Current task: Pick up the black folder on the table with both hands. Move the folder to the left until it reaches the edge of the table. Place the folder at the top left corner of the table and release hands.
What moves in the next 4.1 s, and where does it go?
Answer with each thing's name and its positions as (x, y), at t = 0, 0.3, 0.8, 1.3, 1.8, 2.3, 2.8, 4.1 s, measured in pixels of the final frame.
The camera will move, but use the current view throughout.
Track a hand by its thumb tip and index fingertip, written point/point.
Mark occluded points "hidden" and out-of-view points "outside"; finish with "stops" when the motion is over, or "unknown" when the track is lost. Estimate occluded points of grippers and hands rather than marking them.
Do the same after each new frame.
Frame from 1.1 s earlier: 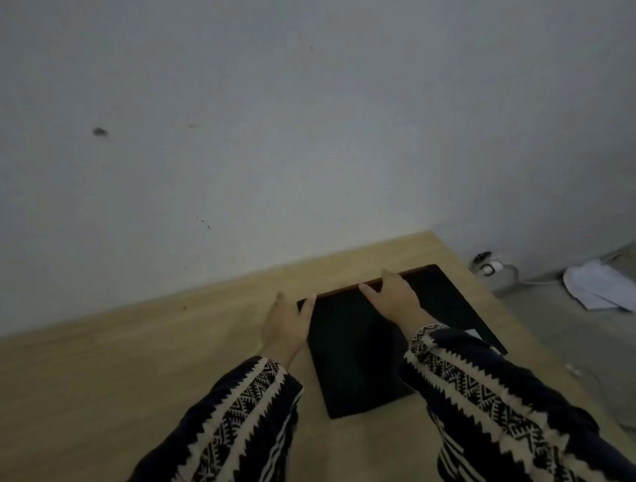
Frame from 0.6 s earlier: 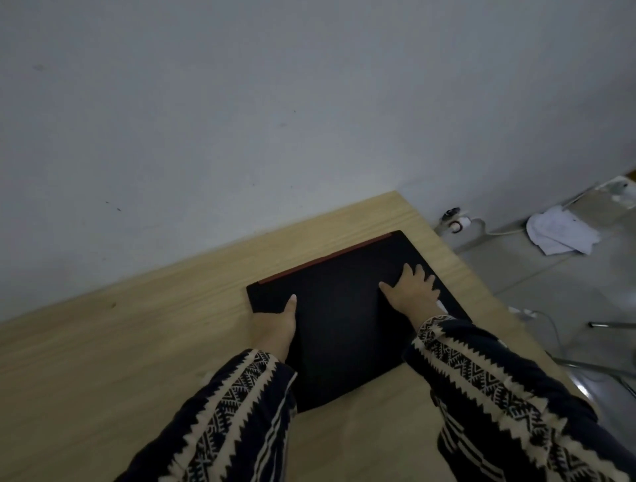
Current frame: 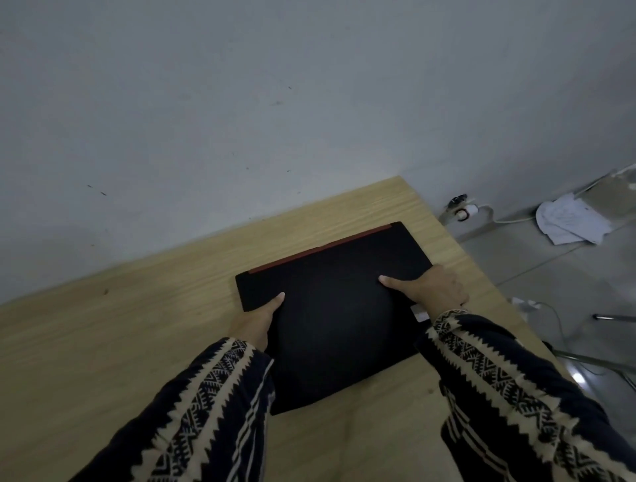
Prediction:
black laptop with red trim: (343, 310) (320, 317) (209, 342) (72, 402) outside outside outside outside
left hand: (290, 293)/(279, 310) (246, 288)/(242, 308) (120, 344)/(116, 354) outside outside outside outside outside
right hand: (380, 278)/(432, 284) (372, 275)/(399, 302) (276, 290)/(309, 323) (155, 352)/(195, 340) (95, 353)/(139, 352) (31, 352)/(82, 359) (6, 345)/(49, 358) (27, 342)/(43, 349)

